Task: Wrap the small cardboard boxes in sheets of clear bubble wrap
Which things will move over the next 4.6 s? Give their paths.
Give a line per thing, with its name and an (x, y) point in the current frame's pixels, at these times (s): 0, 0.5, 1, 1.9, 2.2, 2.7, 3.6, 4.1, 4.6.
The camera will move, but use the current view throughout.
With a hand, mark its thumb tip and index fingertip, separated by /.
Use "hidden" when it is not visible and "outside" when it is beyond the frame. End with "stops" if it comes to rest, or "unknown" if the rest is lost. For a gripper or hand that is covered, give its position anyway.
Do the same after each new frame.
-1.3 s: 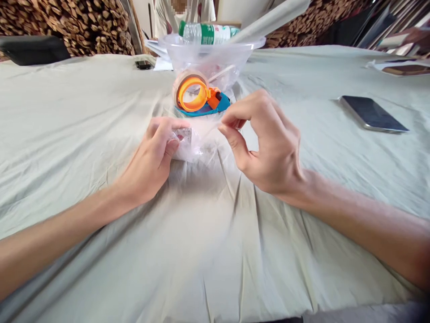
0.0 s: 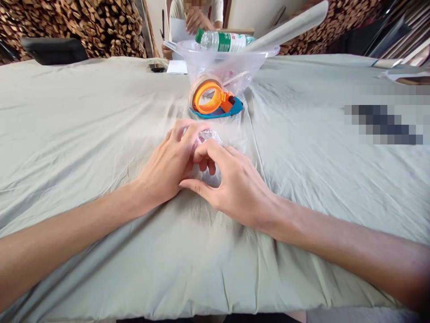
small strip of clear tape: hidden (197, 172) (195, 181) (191, 198) hidden hidden (188, 185) hidden hidden
left hand: (185, 160)/(208, 131) (193, 146)/(207, 126) (195, 161)/(209, 131) (194, 138)/(204, 125) (194, 140)/(204, 126) (195, 140)/(206, 128) (193, 145)/(204, 123) (196, 145)/(209, 124) (197, 146)/(211, 124)
right hand: (180, 179)/(197, 169) (224, 144)/(213, 137) (195, 171)/(192, 172) (203, 190)/(205, 203) (191, 196)/(198, 201) (181, 180)/(190, 190) (185, 189)/(203, 170) (190, 185)/(193, 196) (155, 215)/(166, 215)

